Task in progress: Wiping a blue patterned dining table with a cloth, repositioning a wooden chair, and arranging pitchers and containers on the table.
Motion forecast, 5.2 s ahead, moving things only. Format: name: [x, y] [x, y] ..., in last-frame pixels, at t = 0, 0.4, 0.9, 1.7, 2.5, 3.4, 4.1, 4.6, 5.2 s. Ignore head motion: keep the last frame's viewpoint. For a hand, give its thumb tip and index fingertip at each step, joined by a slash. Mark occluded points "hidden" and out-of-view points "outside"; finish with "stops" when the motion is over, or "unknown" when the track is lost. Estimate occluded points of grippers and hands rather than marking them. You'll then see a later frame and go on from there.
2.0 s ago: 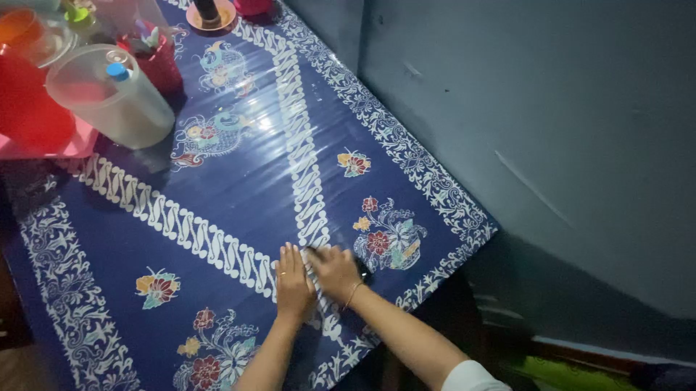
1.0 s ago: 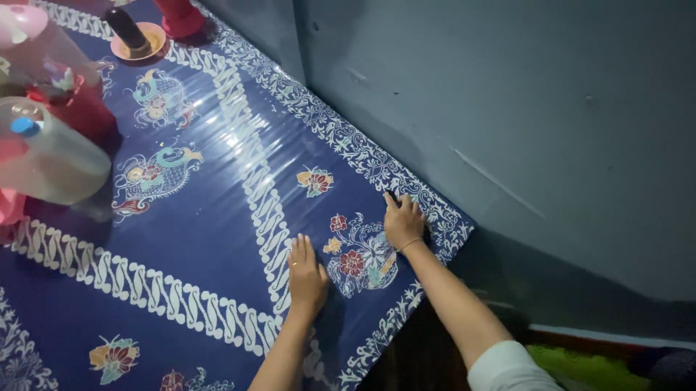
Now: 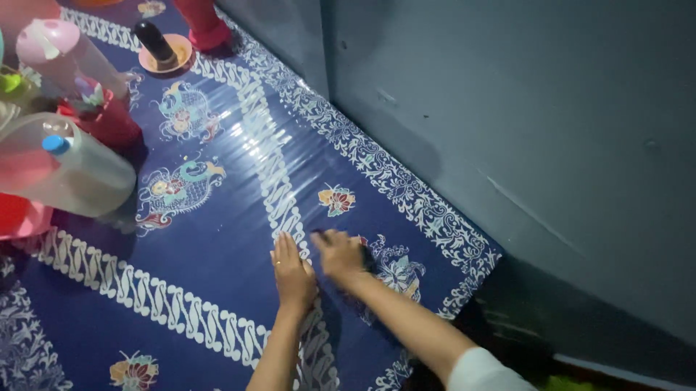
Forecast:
black wiping cloth: [343, 249] [398, 201] [309, 210] [250, 193] [264, 163] [243, 141] [201, 136] [303, 123] [274, 137]
left hand: [302, 259]/[286, 233] [289, 250]/[276, 223] [246, 228]/[227, 201] [189, 230]/[170, 200] [173, 227]/[153, 201] [146, 206]/[115, 195] [166, 177]/[140, 166] [187, 175]/[161, 163] [214, 173]/[190, 159]
right hand: [319, 249]/[315, 235] [383, 193]/[384, 178] [292, 209]/[274, 196] [240, 195]/[226, 184] [247, 162]/[245, 152] [229, 147]/[223, 125] [188, 139]/[183, 119] [287, 123]/[298, 105] [259, 138]/[256, 121]

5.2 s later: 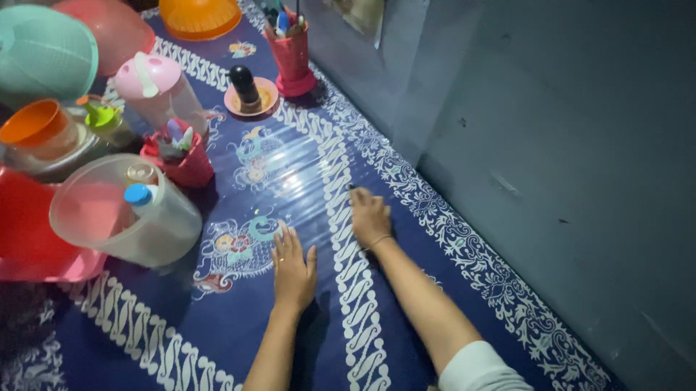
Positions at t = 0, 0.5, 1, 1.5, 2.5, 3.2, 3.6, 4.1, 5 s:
black wiping cloth: [369, 211] [414, 225] [460, 245] [457, 261] [449, 338] [502, 365] outside [566, 373] outside
left hand: [313, 248]/[289, 230] [332, 259]/[312, 239] [352, 279]/[338, 253] [369, 293]/[357, 264] [404, 341]/[393, 310] [432, 371]/[423, 337] [453, 389]/[445, 354] outside/[484, 366] outside/[524, 377]
right hand: [354, 211]/[352, 193] [394, 215]/[398, 212] [442, 239]/[447, 220] [440, 255]/[437, 240] [435, 342]/[428, 320] [492, 361]/[479, 341] outside/[471, 384] [544, 367]/[540, 345] outside

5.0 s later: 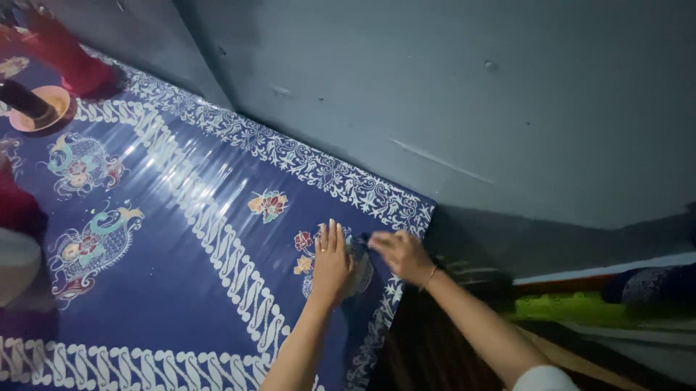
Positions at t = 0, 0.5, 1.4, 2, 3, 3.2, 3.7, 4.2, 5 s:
black wiping cloth: [389, 250] [404, 250] [360, 238] [361, 194] [331, 175] [270, 198] [287, 161] [237, 147] [295, 157]
left hand: [349, 254]/[337, 225] [355, 254]/[345, 227] [313, 254]/[299, 221] [301, 248]/[286, 214] [255, 238]/[240, 208] [243, 231]/[229, 201] [223, 219]/[207, 196] [203, 211]/[183, 185] [241, 222]/[226, 196]
right hand: [381, 258]/[367, 246] [406, 254]/[385, 242] [352, 247]/[330, 238] [349, 199]/[333, 186] [320, 175]/[313, 160] [259, 194]/[248, 181] [271, 158]/[271, 145] [221, 149]/[221, 130] [281, 161]/[284, 139]

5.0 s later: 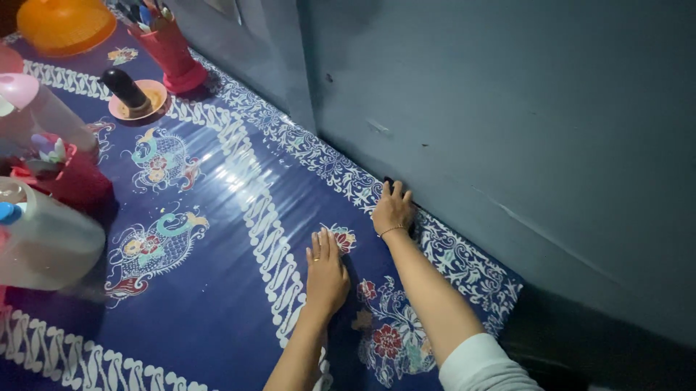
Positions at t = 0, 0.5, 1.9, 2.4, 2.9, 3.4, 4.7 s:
black wiping cloth: [396, 202] [429, 222] [531, 326] [488, 356] outside outside outside
left hand: [340, 264]/[328, 234] [365, 276]/[349, 246] [445, 340]/[429, 298] [417, 342]/[407, 310] outside/[283, 375] outside outside
right hand: [381, 204]/[387, 182] [415, 220]/[420, 202] [521, 316]/[527, 301] [505, 322]/[472, 315] [345, 370]/[313, 375] outside outside

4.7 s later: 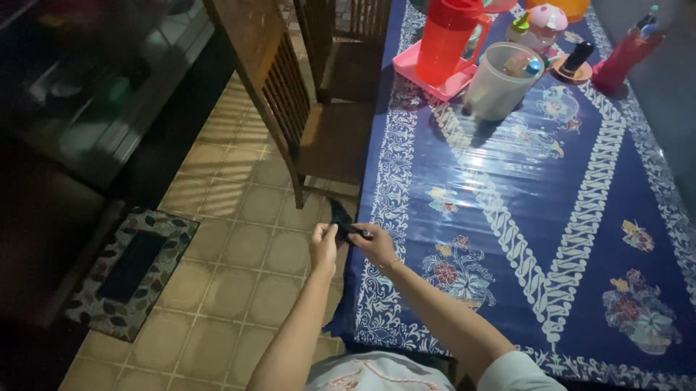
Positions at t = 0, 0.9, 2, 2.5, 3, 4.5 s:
black wiping cloth: [343, 223] [303, 275] [286, 258] [294, 265] [316, 249] [408, 245]
left hand: [334, 225]/[334, 230] [265, 252]/[269, 251] [275, 249]/[247, 254] [272, 249]/[244, 234] [306, 265]/[300, 244] [379, 256]/[385, 245]
right hand: [350, 237]/[353, 228] [324, 262]/[321, 233] [307, 291]/[285, 262] [326, 250]/[324, 238] [342, 245]/[333, 224] [397, 261]/[392, 239]

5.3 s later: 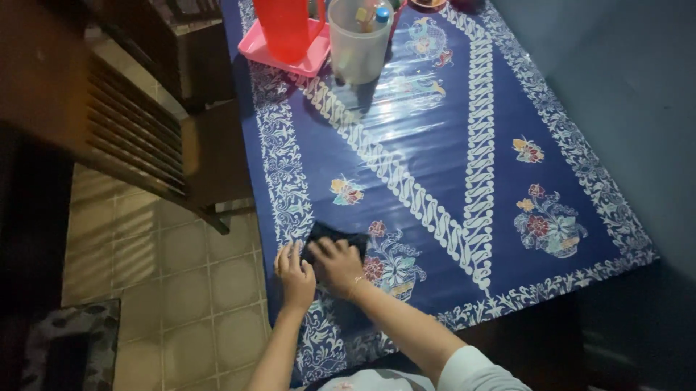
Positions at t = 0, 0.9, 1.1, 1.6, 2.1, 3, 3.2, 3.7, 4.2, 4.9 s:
black wiping cloth: [336, 245] [447, 204] [425, 198] [546, 148] [437, 118] [475, 88] [496, 89] [455, 66] [403, 72] [407, 66]
left hand: [304, 261]/[297, 242] [395, 216]/[390, 193] [399, 201]/[391, 180] [416, 166]/[409, 147] [393, 141]/[386, 123] [389, 127]/[373, 112] stops
right hand: [322, 260]/[320, 239] [429, 211]/[425, 198] [414, 226]/[409, 211] [528, 146]/[534, 138] [427, 127]/[419, 116] [461, 85]/[462, 80] [481, 80]/[490, 73] [442, 64]/[441, 58] [390, 83]/[385, 69] [394, 77]/[389, 63]

